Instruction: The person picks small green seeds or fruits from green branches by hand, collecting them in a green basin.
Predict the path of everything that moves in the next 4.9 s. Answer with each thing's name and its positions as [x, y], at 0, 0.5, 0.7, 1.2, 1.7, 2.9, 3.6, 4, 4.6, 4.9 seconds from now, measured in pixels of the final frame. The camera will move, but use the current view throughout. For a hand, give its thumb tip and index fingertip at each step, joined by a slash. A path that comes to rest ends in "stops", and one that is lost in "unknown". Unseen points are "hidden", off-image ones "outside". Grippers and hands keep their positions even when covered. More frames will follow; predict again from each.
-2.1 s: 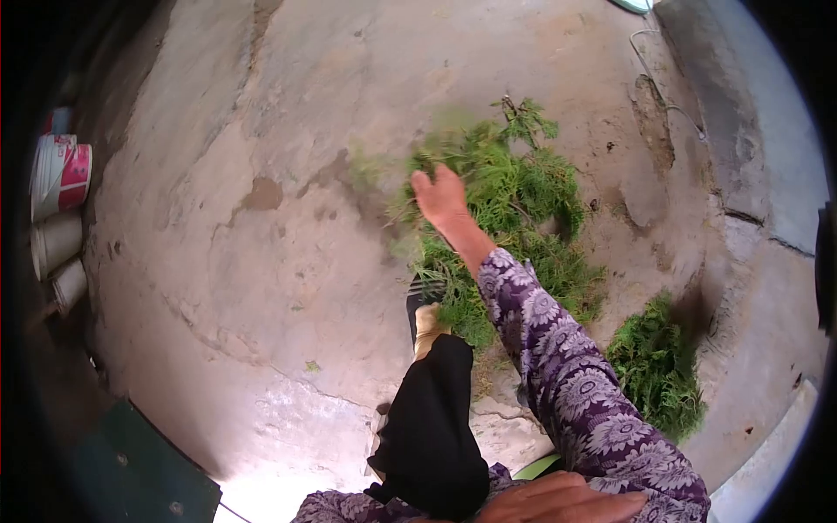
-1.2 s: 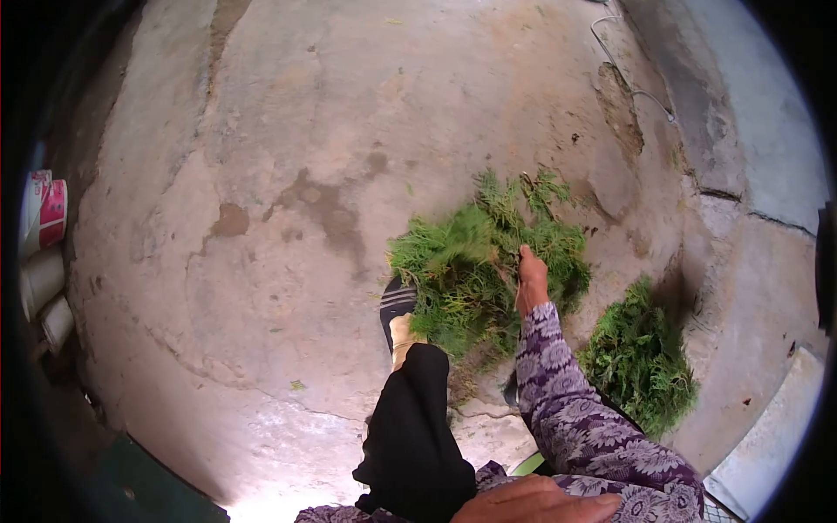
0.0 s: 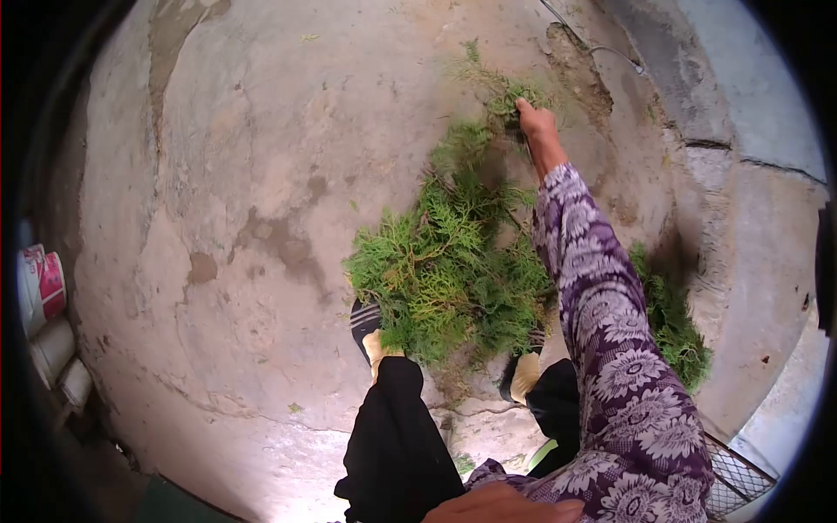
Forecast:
large bunch of green cypress branches: [451, 255] [454, 271] [459, 280] [451, 298] [451, 298] [441, 297] [444, 292] [473, 316] [459, 267] [452, 266]
right hand: [520, 108]/[530, 120] [553, 270]/[544, 275] [573, 277]/[559, 279] [592, 275]/[605, 269] [487, 313]/[516, 286] [528, 300]/[542, 286] [477, 301]/[483, 278] [537, 328]/[545, 311] [509, 223]/[523, 198] [476, 242]/[501, 200]

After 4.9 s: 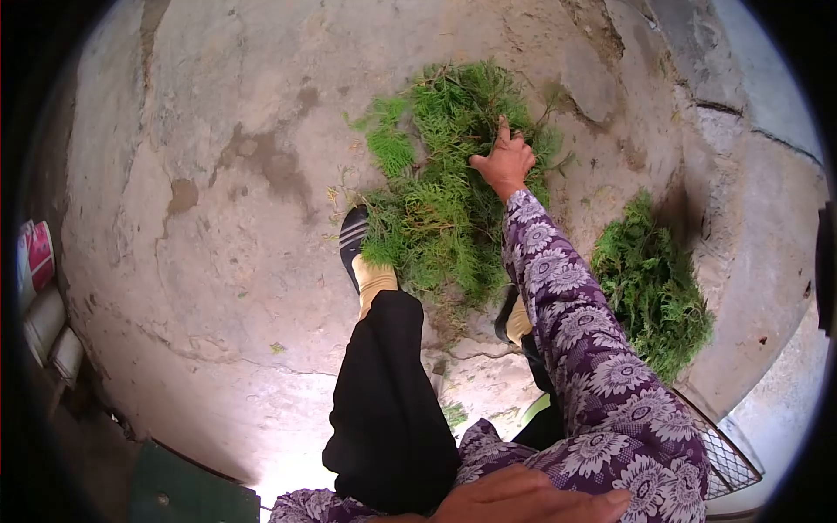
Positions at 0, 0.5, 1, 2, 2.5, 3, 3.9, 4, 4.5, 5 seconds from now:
large bunch of green cypress branches: [452, 177] [438, 203] [445, 199] [444, 189] [449, 187] [455, 188] [521, 310] [539, 358] [632, 505] [623, 491]
left hand: outside/[624, 500] outside/[608, 506] outside/[615, 504] outside/[597, 508] outside/[597, 502] outside/[610, 501] [542, 496]/[536, 458] [547, 486]/[538, 447] [656, 428]/[662, 376] [618, 428]/[633, 414]
right hand: [478, 160]/[506, 117] [476, 205]/[476, 171] [427, 250]/[441, 191] [462, 220]/[471, 173] [462, 209]/[487, 151] [459, 220]/[475, 166] [519, 294]/[532, 273] [547, 328]/[554, 314] [618, 447]/[638, 418] [601, 454]/[627, 422]

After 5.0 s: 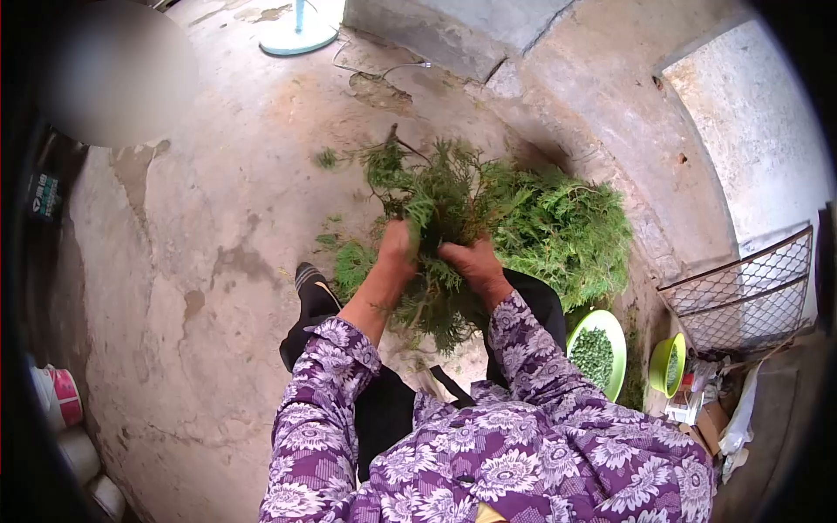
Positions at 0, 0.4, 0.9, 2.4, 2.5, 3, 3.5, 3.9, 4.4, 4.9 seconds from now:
large bunch of green cypress branches: [439, 229] [430, 227] [481, 230] hidden hidden hidden hidden hidden hidden hidden
handful of short green cypress sprigs: [356, 268] [356, 268] [356, 268] [356, 268] [356, 268] [356, 268] [356, 268] [372, 264] [350, 257] [334, 249]
left hand: [428, 223]/[436, 213] [417, 223]/[428, 223] [472, 208]/[471, 217] [449, 241]/[447, 256] [445, 240]/[445, 254] [478, 278]/[462, 265] [474, 276]/[458, 250] [442, 263]/[420, 238] [399, 251]/[395, 237] [354, 245]/[348, 225]
right hand: [441, 248]/[441, 221] [440, 249]/[443, 220] [488, 231]/[491, 214] [602, 227]/[622, 217] [603, 226]/[623, 216] [480, 234]/[490, 215] [422, 282]/[429, 260] [411, 262]/[413, 244] [391, 257]/[391, 246] [350, 282]/[352, 275]

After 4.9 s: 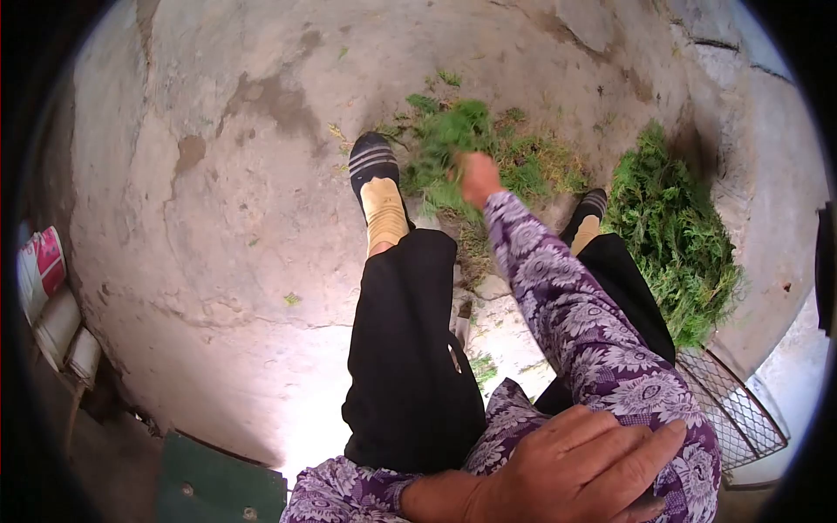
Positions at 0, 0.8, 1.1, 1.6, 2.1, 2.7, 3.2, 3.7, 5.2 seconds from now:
handful of short green cypress sprigs: [464, 150] [465, 147] [467, 120] [463, 101] [468, 107] [510, 123] [529, 113] [524, 99] [488, 86]
left hand: [657, 514]/[681, 435] outside/[690, 467] outside/[687, 464] outside/[680, 453] outside/[685, 457] [679, 503]/[706, 412] [698, 474]/[714, 392] [705, 471]/[716, 387] [671, 492]/[686, 398]
right hand: [448, 184]/[453, 172] [447, 205]/[450, 198] [463, 152]/[468, 147] [372, 142]/[363, 137] [502, 179]/[501, 179] [506, 193]/[523, 179] [570, 206]/[578, 205] [527, 163]/[542, 139] [486, 84]/[527, 60]

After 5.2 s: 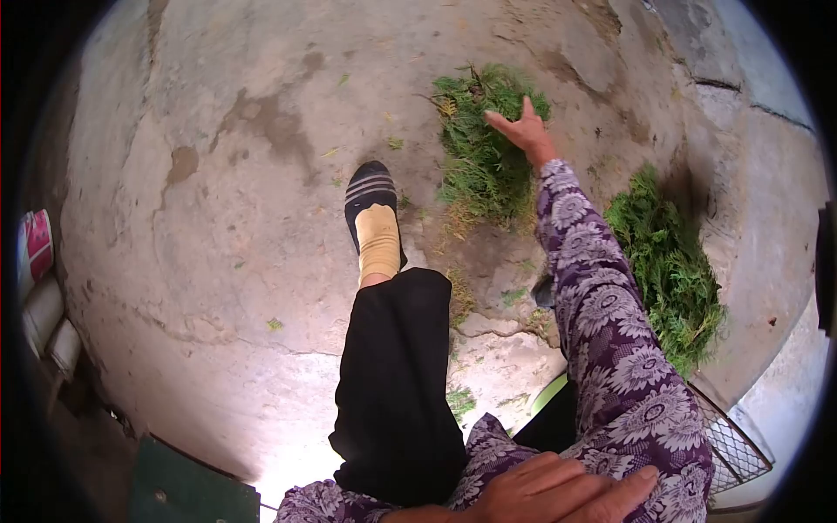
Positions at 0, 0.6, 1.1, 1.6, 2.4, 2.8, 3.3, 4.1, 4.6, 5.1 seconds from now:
handful of short green cypress sprigs: [492, 144] [459, 161] [481, 169] [498, 164] [534, 172] [547, 175] [733, 281] [721, 325] [718, 318] hidden
left hand: outside/[651, 476] outside/[636, 486] outside/[647, 474] outside/[651, 464] [646, 521]/[659, 456] [668, 504]/[683, 444] [663, 443]/[664, 383] [648, 355]/[647, 324] [644, 380]/[655, 343] [663, 428]/[682, 380]
right hand: [485, 123]/[528, 99] [500, 131]/[505, 113] [463, 222]/[473, 171] [497, 187]/[496, 162] [493, 214]/[504, 171] [493, 205]/[492, 182] [596, 215]/[615, 201] [682, 315]/[689, 326] [682, 314]/[693, 325] [695, 300]/[716, 289]

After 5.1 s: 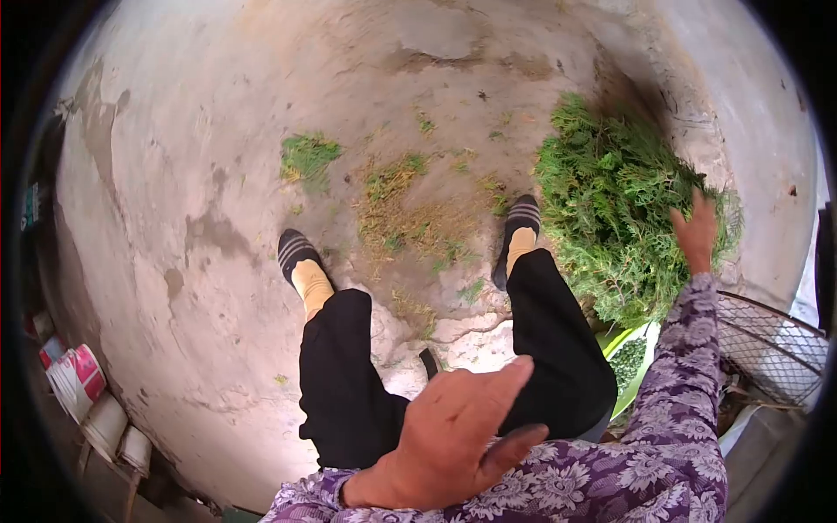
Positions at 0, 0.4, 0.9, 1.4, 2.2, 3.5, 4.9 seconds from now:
small yellow-green cypress tuft: [309, 158] [309, 158] [309, 158] [356, 216] [398, 228] [437, 217] hidden
left hand: [536, 430]/[527, 362] [425, 486]/[396, 405] [286, 474]/[259, 400] [239, 469]/[240, 403] [352, 451]/[338, 385] [387, 466]/[370, 371] [467, 425]/[460, 403]
right hand: [672, 213]/[694, 188] [415, 174]/[433, 141] [318, 188]/[319, 144] [362, 243]/[338, 207] [413, 232]/[407, 208] [447, 223]/[450, 209] [550, 250]/[554, 251]

